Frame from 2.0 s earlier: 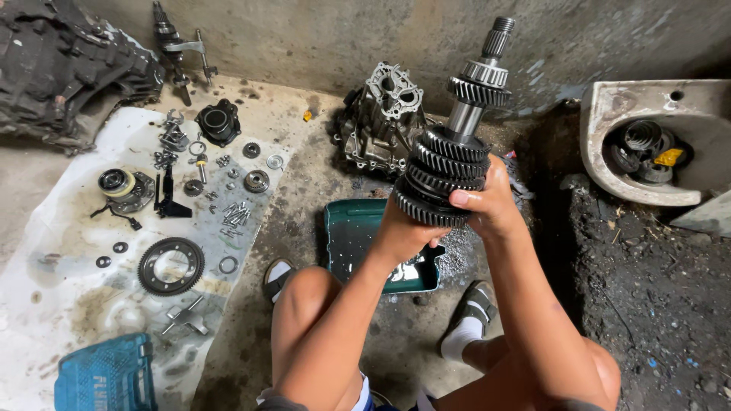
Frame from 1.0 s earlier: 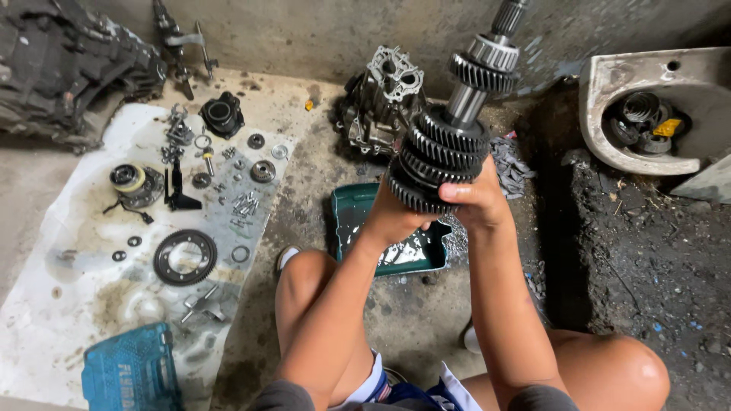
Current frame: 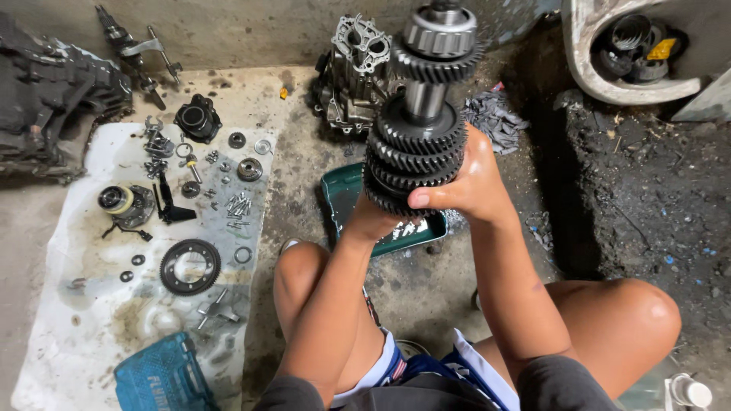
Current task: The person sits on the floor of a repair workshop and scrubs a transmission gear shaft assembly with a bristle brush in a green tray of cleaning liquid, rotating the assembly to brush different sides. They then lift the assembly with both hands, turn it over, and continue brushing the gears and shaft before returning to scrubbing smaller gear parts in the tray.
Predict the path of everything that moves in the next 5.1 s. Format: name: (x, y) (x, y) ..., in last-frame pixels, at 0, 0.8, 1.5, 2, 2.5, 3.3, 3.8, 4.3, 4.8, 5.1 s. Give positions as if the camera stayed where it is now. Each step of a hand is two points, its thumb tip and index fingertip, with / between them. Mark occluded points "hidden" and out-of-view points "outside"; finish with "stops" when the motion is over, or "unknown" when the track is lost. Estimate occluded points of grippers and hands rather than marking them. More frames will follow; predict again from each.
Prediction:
steel transmission gear shaft assembly: (423, 116) (427, 113) (479, 117) (477, 125) (474, 117) (467, 107) (475, 107) (478, 103) (458, 112) (454, 113)
left hand: (425, 212)/(420, 167) (430, 207)/(426, 189) (457, 200)/(449, 163) (462, 206)/(462, 181) (460, 198)/(464, 177) (464, 194)/(462, 171) (469, 192)/(467, 167) (473, 188)/(463, 154) (447, 196)/(441, 158) (447, 196)/(443, 161)
right hand: (412, 201)/(412, 129) (421, 191)/(420, 126) (455, 180)/(454, 124) (605, 88)/(515, 52) (529, 83)/(491, 53) (597, 57)/(565, 20) (571, 44)/(561, 49) (467, 167)/(463, 115) (429, 180)/(437, 136) (424, 176)/(433, 132)

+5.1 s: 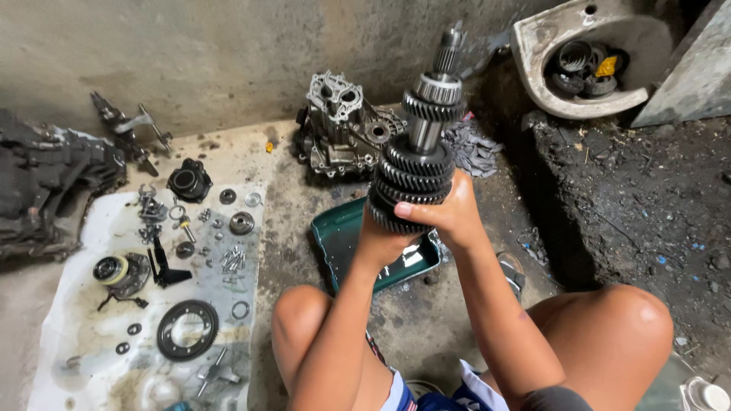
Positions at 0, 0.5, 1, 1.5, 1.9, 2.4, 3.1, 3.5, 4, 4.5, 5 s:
steel transmission gear shaft assembly: (421, 148) (413, 156) (387, 152) (374, 189) (400, 166) (438, 150) (414, 151) (410, 128) (402, 116) (414, 115) (427, 135)
left hand: (429, 225)/(420, 193) (420, 229)/(410, 193) (411, 220)/(403, 198) (388, 250)/(387, 245) (405, 235)/(396, 219) (392, 201)/(386, 172) (346, 176)/(373, 147) (334, 162)/(367, 124) (327, 157)/(360, 142) (337, 146)/(372, 119) (330, 134)/(381, 115)
right hand: (401, 210)/(404, 168) (392, 223)/(398, 172) (380, 223)/(381, 177) (375, 243)/(365, 201) (392, 209)/(380, 182) (428, 199)/(410, 152) (391, 225)/(393, 156) (399, 201)/(393, 135) (386, 195)/(382, 125) (413, 204)/(367, 122) (403, 233)/(365, 132)

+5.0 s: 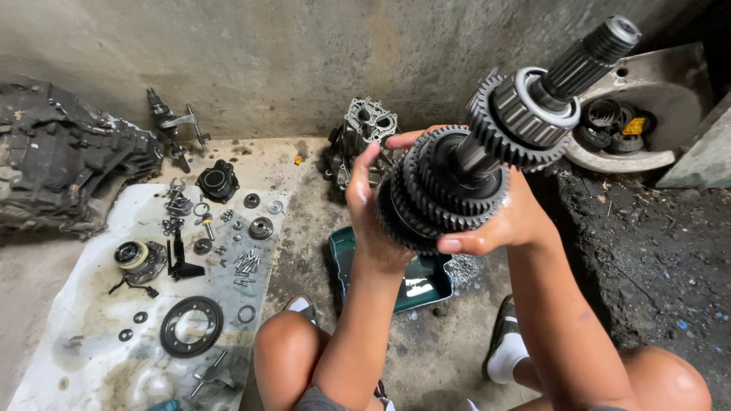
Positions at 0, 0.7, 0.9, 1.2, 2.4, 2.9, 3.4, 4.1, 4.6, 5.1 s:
steel transmission gear shaft assembly: (471, 162) (505, 170) (518, 167) (494, 185) (476, 167) (469, 171) (463, 167) (486, 169) (498, 158) (509, 191)
left hand: (374, 151)/(425, 140) (378, 255)/(370, 151) (387, 190)/(420, 154) (398, 187)/(416, 174) (424, 230)/(410, 212) (423, 240)/(411, 215) (409, 229)/(405, 201) (430, 232)/(413, 209) (423, 187)/(455, 223) (434, 203)/(450, 230)
right hand: (441, 249)/(415, 151) (455, 228)/(459, 163) (484, 213)/(479, 158) (466, 223)/(472, 181) (435, 243)/(460, 150) (438, 259)/(466, 156) (428, 234)/(470, 140) (522, 234)/(490, 142) (489, 132)/(468, 133) (508, 175)/(497, 161)

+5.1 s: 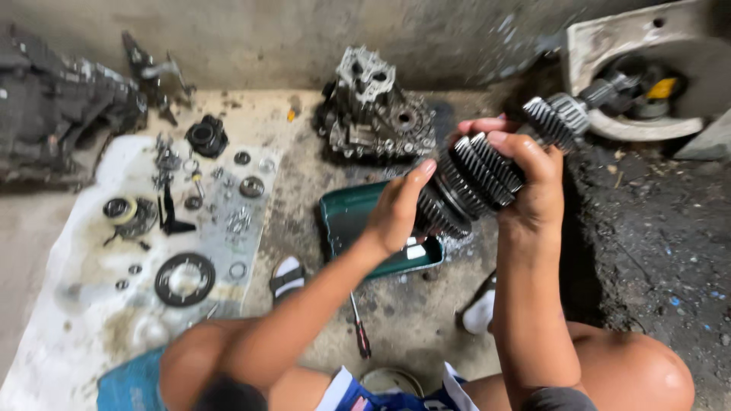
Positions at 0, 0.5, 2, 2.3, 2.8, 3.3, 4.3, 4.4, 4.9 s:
steel transmission gear shaft assembly: (503, 160) (405, 205) (363, 231) (363, 225) (339, 239) (349, 241) (346, 232) stops
yellow-handled bristle brush: hidden hidden (404, 204) (404, 204) (395, 211) (390, 258) (385, 224) (378, 234) (401, 234)
left hand: (422, 169)/(438, 199) (377, 190)/(383, 202) (379, 235)/(372, 218) (376, 227)/(370, 208) (335, 228)/(325, 228) (358, 240)/(341, 234) (359, 241)/(340, 236) (362, 237)/(341, 237) (360, 232)/(342, 223)
right hand: (501, 142)/(491, 126) (397, 187)/(397, 182) (414, 242)/(424, 231) (448, 153)/(462, 143) (378, 222)/(406, 200) (393, 255)/(396, 243) (373, 223)/(375, 215) (373, 223)/(374, 214) (393, 225)/(393, 218)

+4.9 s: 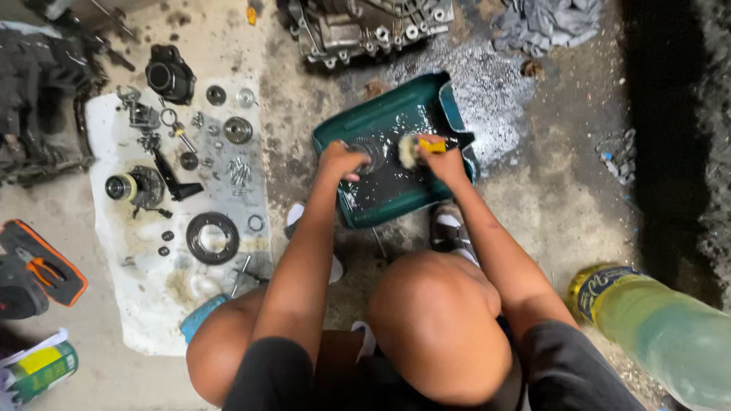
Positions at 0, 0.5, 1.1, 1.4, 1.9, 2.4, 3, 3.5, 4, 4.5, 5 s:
yellow-handled bristle brush: (424, 147) (431, 167) (411, 145) (394, 145) (405, 147) (439, 155) (437, 163) (415, 142) (407, 137) (398, 136) (414, 133)
left hand: (372, 156)/(351, 146) (371, 152)/(351, 152) (363, 147)/(347, 158) (360, 146)/(346, 161) (366, 139)/(353, 158) (382, 147)/(364, 132) (350, 135)/(348, 150) (363, 132)/(353, 144) (347, 127)/(340, 141) (348, 127)/(340, 128) (365, 149)/(346, 133)
right hand: (412, 138)/(412, 128) (416, 155)/(414, 155) (400, 147)/(399, 136) (385, 147)/(386, 134) (401, 149)/(399, 136) (432, 175)/(426, 145) (430, 192)/(428, 152) (404, 142)/(400, 129) (394, 135)/(392, 124) (392, 133)/(390, 120) (404, 130)/(401, 114)

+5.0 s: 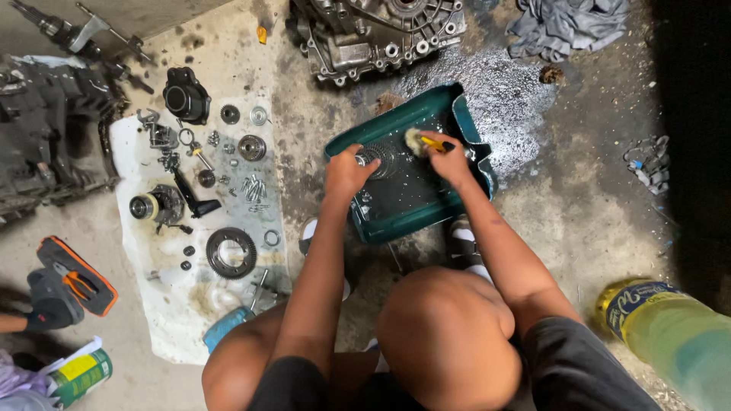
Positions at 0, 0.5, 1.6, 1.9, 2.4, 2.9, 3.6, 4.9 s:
steel transmission gear shaft assembly: (367, 161) (369, 160) (374, 155) (378, 166) (374, 171) (370, 175) stops
yellow-handled bristle brush: (428, 143) (430, 168) (443, 162) (453, 177) (449, 175) (426, 158) (414, 155) (415, 152)
left hand: (379, 161)/(358, 145) (366, 154)/(345, 155) (384, 168)/(365, 145) (385, 171)/(362, 155) (379, 175)/(357, 160) (374, 169)/(358, 163) (376, 160)/(355, 160) (371, 162)/(357, 181)
right hand: (418, 141)/(414, 124) (420, 173)/(417, 159) (434, 162)/(434, 152) (449, 178)/(450, 165) (443, 194)/(441, 163) (414, 162)/(414, 149) (406, 155)/(406, 142) (409, 154)/(408, 143)

